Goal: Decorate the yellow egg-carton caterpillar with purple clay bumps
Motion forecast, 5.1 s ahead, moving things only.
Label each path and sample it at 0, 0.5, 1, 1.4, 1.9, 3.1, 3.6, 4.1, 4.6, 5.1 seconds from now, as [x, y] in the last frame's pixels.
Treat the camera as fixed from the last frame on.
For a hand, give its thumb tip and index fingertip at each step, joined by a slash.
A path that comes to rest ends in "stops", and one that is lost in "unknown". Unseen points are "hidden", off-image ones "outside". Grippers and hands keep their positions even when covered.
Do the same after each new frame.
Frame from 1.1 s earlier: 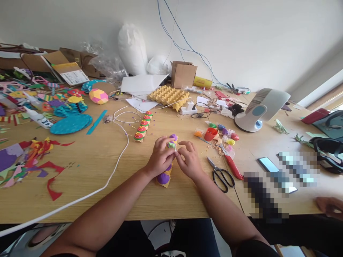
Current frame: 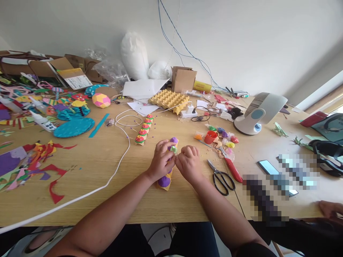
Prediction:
small plastic bag of green clay: [174, 150] [176, 149] [180, 156] [182, 154] [180, 152] [183, 156] stops
left hand: [175, 156]/[174, 160] [170, 152]/[174, 154] [171, 154]/[173, 156] [174, 153]/[176, 152] [172, 151]/[174, 154] [177, 157]/[178, 154] [176, 156]/[177, 153] [177, 158]/[175, 156] stops
right hand: [176, 156]/[178, 161] [175, 158]/[179, 147] [173, 161]/[175, 150] [181, 158]/[178, 141] [177, 159]/[179, 145] [184, 151]/[182, 156] [180, 153]/[181, 154] [179, 155]/[181, 157] [179, 155]/[178, 152] [179, 154]/[178, 153]

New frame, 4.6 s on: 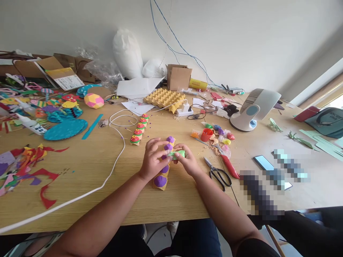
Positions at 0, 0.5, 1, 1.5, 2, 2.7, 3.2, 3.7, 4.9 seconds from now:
small plastic bag of green clay: [178, 153] [179, 153] [184, 147] [180, 152] [179, 153] [182, 148] [171, 150] stops
small piece of green clay: hidden hidden [160, 143] [171, 150] [171, 153] [155, 138] [163, 146] stops
left hand: [171, 155]/[170, 154] [169, 153]/[169, 154] [160, 145]/[160, 143] [171, 153]/[170, 148] [172, 155]/[173, 152] [159, 145]/[156, 138] [168, 152]/[165, 144] [168, 153]/[165, 145] [166, 152]/[162, 144]
right hand: [174, 154]/[174, 150] [174, 152]/[174, 152] [184, 144]/[183, 146] [177, 150]/[177, 151] [175, 152]/[175, 152] [179, 148]/[181, 146] [175, 152]/[175, 150] [176, 151]/[171, 146] [173, 151]/[168, 149]

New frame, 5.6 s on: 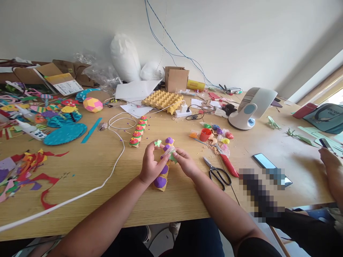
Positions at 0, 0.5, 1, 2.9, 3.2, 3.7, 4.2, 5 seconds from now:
small plastic bag of green clay: [172, 154] [179, 155] hidden [192, 152] stops
small piece of green clay: [158, 143] [163, 145] [168, 145] [177, 146] [172, 150] [171, 153] [171, 154] [172, 152]
left hand: [168, 154]/[161, 143] [170, 155]/[163, 144] [153, 147]/[167, 144] [155, 146]/[167, 150] [168, 152]/[169, 144] [171, 154]/[171, 150] [171, 156]/[174, 151] [158, 147]/[164, 144]
right hand: [173, 153]/[169, 153] [171, 155]/[172, 156] [185, 146]/[186, 142] [178, 147]/[176, 145] [173, 152]/[172, 148] [171, 155]/[168, 153] [172, 154]/[172, 164] [173, 150]/[174, 158]

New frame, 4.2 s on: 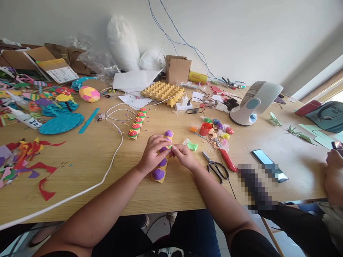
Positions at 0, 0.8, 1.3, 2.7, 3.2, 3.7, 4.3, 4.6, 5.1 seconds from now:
yellow egg-carton caterpillar with purple bumps: [163, 157] [163, 157] [163, 153] [167, 147] stops
left hand: [170, 149]/[173, 145] [157, 140]/[163, 137] [156, 138]/[159, 133] [170, 149]/[171, 144] [169, 148]/[170, 147] [169, 149]/[171, 146] [168, 148]/[170, 145] [171, 150]/[173, 144] [171, 151]/[172, 150]
right hand: [171, 147]/[171, 157] [172, 143]/[173, 151] [174, 143]/[173, 149] [171, 146]/[171, 149] [171, 147]/[172, 150] [173, 145]/[173, 148] [172, 147]/[173, 145] [170, 149]/[169, 149] [170, 150]/[172, 154]

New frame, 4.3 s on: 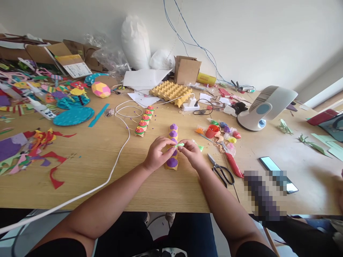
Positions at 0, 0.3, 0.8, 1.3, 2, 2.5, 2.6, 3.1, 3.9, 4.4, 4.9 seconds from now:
small piece of green clay: [180, 145] [176, 148] [173, 152] [174, 149] [175, 151] [170, 150] [170, 146] [174, 150] [174, 152] [175, 150] [176, 150]
right hand: [178, 147]/[179, 145] [177, 148]/[175, 149] [176, 149]/[177, 154] [177, 147]/[179, 152] [176, 150]/[177, 153] [183, 143]/[184, 145] [189, 140]/[189, 140] [177, 148]/[177, 153] [174, 152]/[174, 152] [176, 149]/[176, 152] [178, 147]/[179, 156]

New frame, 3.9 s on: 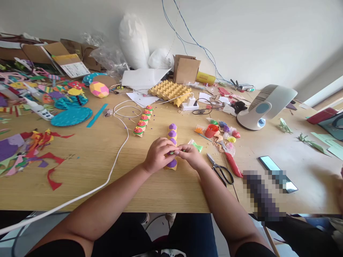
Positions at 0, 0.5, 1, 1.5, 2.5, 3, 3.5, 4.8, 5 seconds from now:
small piece of green clay: [173, 152] [174, 149] [175, 149] [177, 148] [176, 147] [176, 147] [176, 148] [156, 134] [170, 142]
left hand: [177, 152]/[179, 150] [178, 152]/[177, 147] [176, 151]/[175, 148] [175, 149]/[177, 147] [176, 150]/[177, 144] [175, 148]/[177, 147] [175, 149]/[175, 151] [155, 136]/[155, 134] [168, 143]/[169, 141]
right hand: [173, 152]/[173, 152] [175, 149]/[175, 152] [177, 147]/[178, 155] [180, 142]/[180, 154] [178, 144]/[181, 155] [177, 146]/[177, 149] [177, 145]/[182, 155] [183, 140]/[183, 147] [183, 139]/[181, 145]

